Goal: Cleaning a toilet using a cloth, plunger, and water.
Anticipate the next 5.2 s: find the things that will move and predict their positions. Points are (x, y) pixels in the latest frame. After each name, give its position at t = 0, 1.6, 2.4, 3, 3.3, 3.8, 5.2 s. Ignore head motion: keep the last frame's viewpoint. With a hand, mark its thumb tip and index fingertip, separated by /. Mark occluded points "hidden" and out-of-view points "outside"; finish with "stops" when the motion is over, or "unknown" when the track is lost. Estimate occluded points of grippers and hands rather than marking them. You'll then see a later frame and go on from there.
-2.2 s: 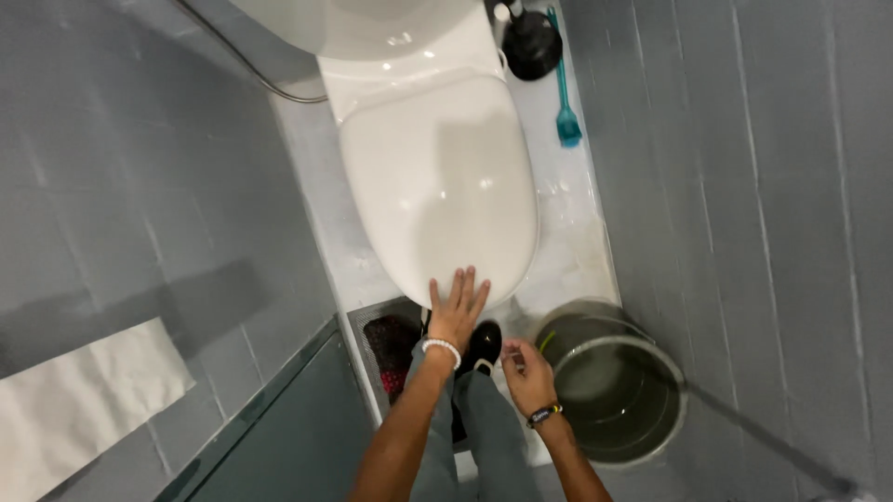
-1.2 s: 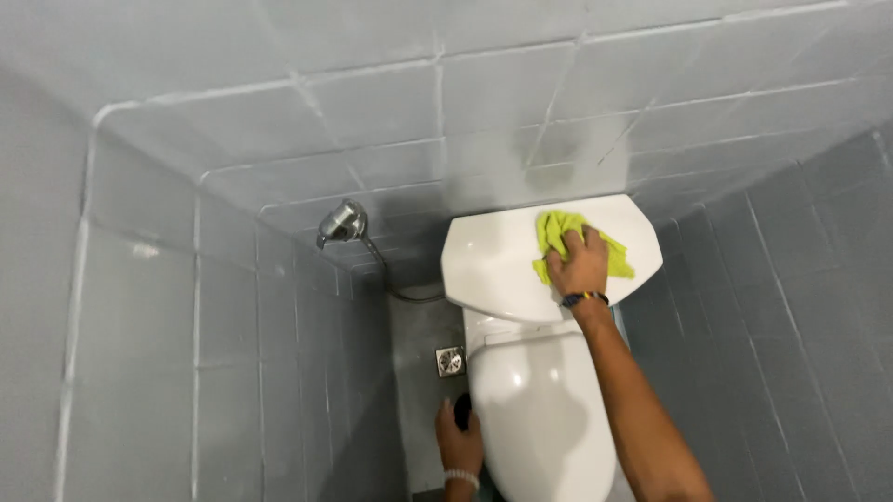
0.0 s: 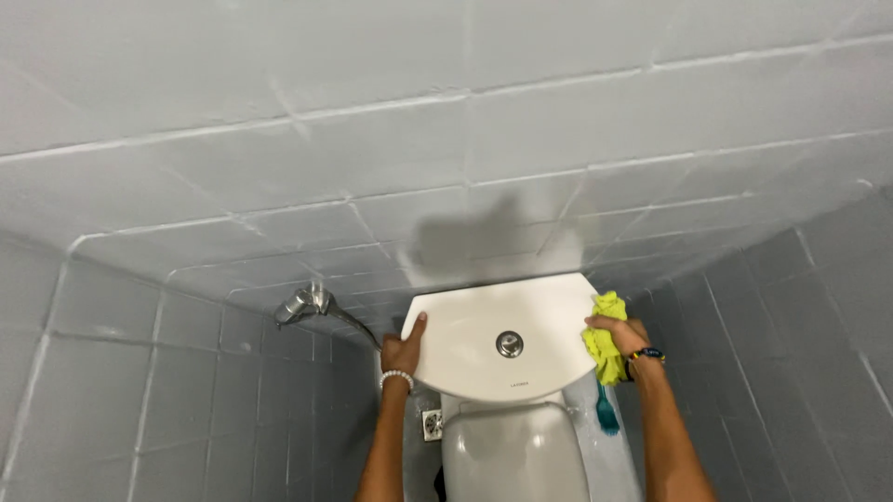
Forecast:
yellow-green cloth: (606, 337) hidden hidden (635, 371) (617, 334) (609, 323) (597, 316)
white toilet tank lid: (508, 339) hidden outside (526, 358) (519, 331) stops

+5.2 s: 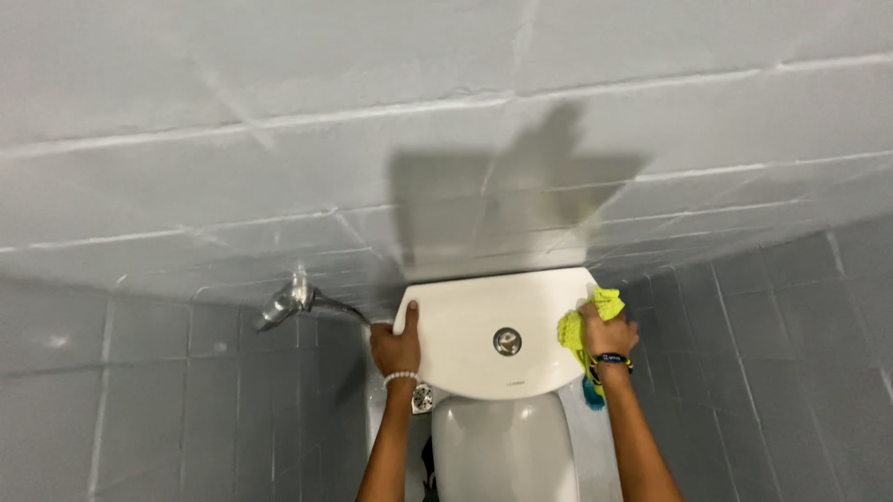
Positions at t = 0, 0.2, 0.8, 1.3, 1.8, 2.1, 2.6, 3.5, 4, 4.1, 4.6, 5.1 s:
yellow-green cloth: (586, 326) (581, 319) (528, 483) outside outside outside outside outside outside outside outside outside
white toilet tank lid: (504, 335) (501, 333) (524, 334) stops
chrome bidet sprayer: (282, 305) (282, 305) (282, 305) (309, 291) (321, 296) (367, 335) (413, 377) (404, 398) (452, 415) (438, 421) (463, 443) (428, 422)
left hand: (415, 305)/(396, 331) (411, 315)/(389, 334) (356, 422)/(325, 423) (326, 310)/(304, 303) (330, 314)/(321, 320) (378, 361)/(365, 361) (416, 410)/(405, 403) (421, 441)/(402, 443) (476, 455)/(463, 461) (476, 461)/(465, 464) (511, 486)/outside (461, 454)/(459, 469)
right hand: (582, 306)/(606, 312) (572, 314)/(613, 316) (528, 483)/(534, 448) outside/(600, 488) outside outside outside outside outside outside outside outside

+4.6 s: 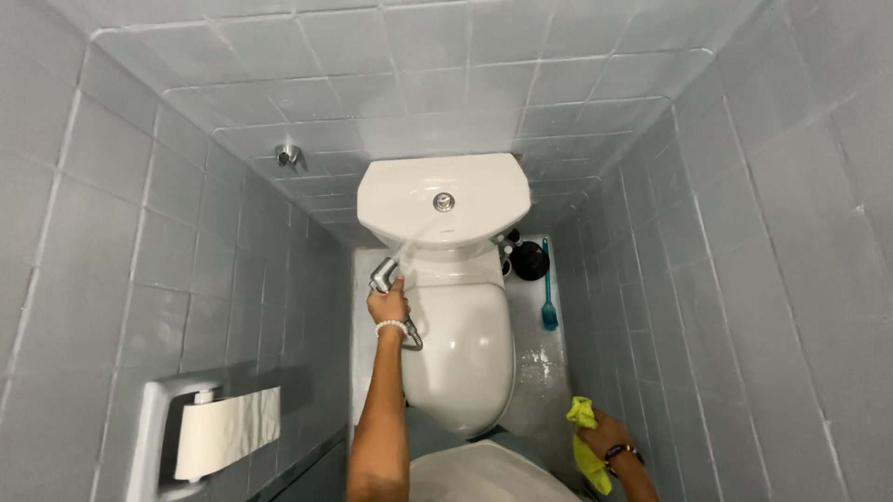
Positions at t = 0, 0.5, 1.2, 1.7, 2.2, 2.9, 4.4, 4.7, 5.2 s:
yellow-green cloth: (586, 436) (541, 400) (485, 189) (415, 184) (464, 163) (443, 173) (433, 150) (439, 138) (420, 191)
chrome bidet sprayer: (384, 275) (358, 264) (338, 260) (306, 273) (287, 276) (292, 274) (309, 281) stops
left hand: (405, 277)/(401, 290) (372, 262)/(371, 275) (340, 251)/(330, 254) (309, 255)/(307, 254) (291, 256)/(290, 258) (293, 255)/(292, 259) (311, 264)/(315, 274) (306, 273)/(310, 282) (308, 271)/(311, 281)
right hand: (577, 428)/(583, 413) (529, 384)/(541, 377) (468, 191)/(492, 162) (404, 189)/(413, 166) (460, 155)/(471, 134) (456, 187)/(455, 158) (433, 165)/(444, 156) (429, 163)/(442, 126) (434, 206)/(424, 175)

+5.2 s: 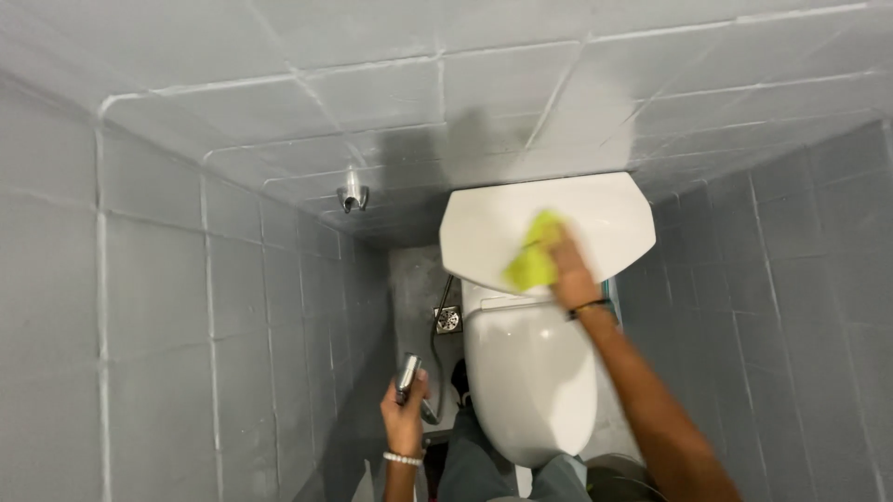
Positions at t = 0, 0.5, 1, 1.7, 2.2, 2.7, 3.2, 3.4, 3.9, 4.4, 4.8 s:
yellow-green cloth: (536, 251) (507, 232) (509, 233) (499, 233) (532, 332) (549, 370) (554, 370) (555, 377) (541, 412) (522, 498) (522, 498)
chrome bidet sprayer: (407, 376) (384, 317) (325, 214) (313, 198) (321, 200) (321, 190) (343, 181) (344, 195) (296, 225) stops
left hand: (421, 373)/(423, 382) (404, 317)/(395, 331) (348, 206)/(345, 212) (332, 191)/(326, 198) (345, 194)/(332, 196) (344, 182)/(329, 185) (372, 180)/(352, 182) (383, 204)/(353, 202) (467, 424)/(462, 426) outside outside
right hand: (552, 268)/(544, 234) (522, 260)/(510, 217) (524, 262)/(507, 222) (516, 261)/(498, 221) (557, 348)/(535, 318) (561, 380)/(551, 356) (561, 377)/(558, 356) (563, 379)/(558, 361) (567, 416)/(558, 403) (467, 480)/(459, 469) (352, 488)/(336, 472)

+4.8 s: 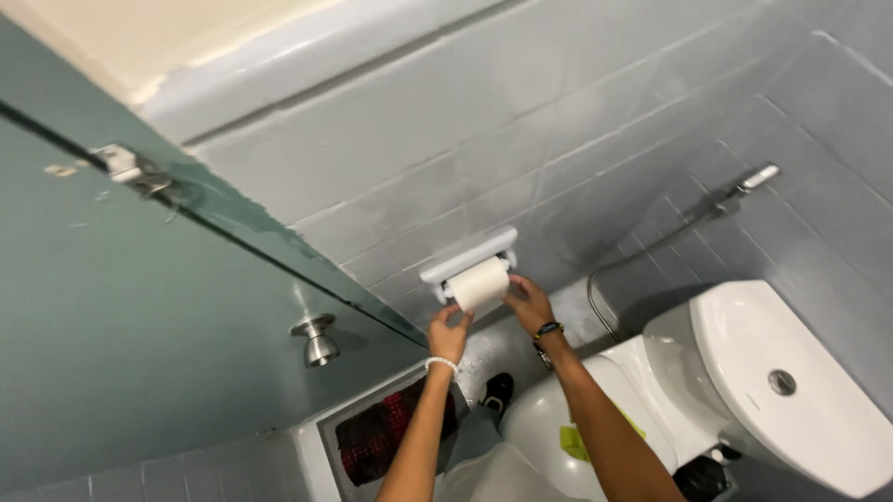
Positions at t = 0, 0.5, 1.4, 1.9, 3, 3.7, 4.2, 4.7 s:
white toilet paper roll: (479, 284) (476, 273) (468, 285) (482, 282) (473, 283) (477, 264) (482, 277) (478, 277)
left hand: (470, 311)/(456, 305) (476, 319)/(476, 326) (502, 379)/(492, 359) (479, 335)/(486, 338) (481, 328)/(487, 329) (495, 335)/(491, 342) (492, 361)/(499, 358) (514, 392)/(520, 395)
right hand: (503, 297)/(506, 280) (511, 295)/(511, 294) (524, 357)/(523, 357) (539, 388)/(541, 389) (542, 372)/(540, 372) (534, 377)/(541, 382) (542, 398)/(541, 401) (550, 333)/(546, 327)

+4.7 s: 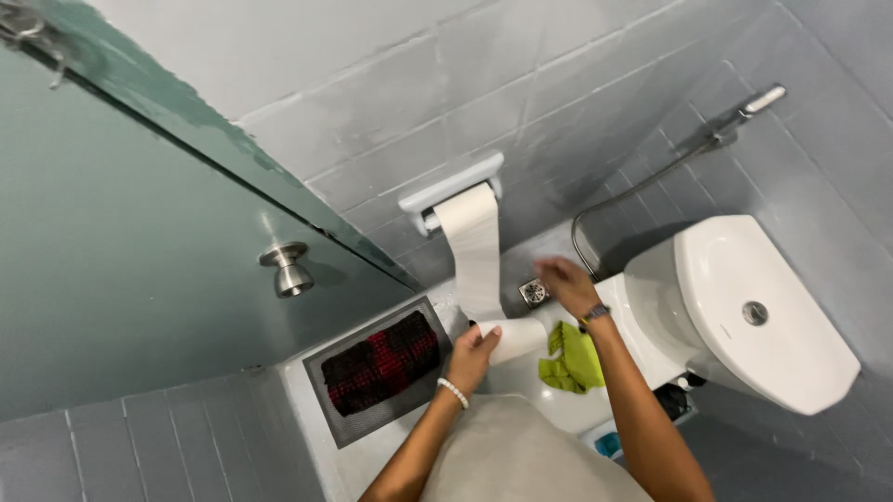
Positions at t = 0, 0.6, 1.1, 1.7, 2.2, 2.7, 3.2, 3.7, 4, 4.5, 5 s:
left hand: (498, 330)/(504, 333) (501, 327)/(507, 329) (500, 324)/(506, 324) (501, 325)/(507, 328) (503, 325)/(510, 324) (500, 322)/(505, 322) (495, 309)/(500, 312) (491, 295)/(496, 303) (489, 293)/(495, 295) (487, 285)/(494, 285) (472, 256)/(477, 256)
right hand: (537, 273)/(533, 268) (494, 231)/(479, 202) (492, 228)/(470, 199) (492, 229)/(472, 196) (493, 228)/(470, 200) (498, 227)/(471, 198) (494, 226)/(469, 194) (497, 227)/(466, 201) (496, 225)/(474, 194) stops

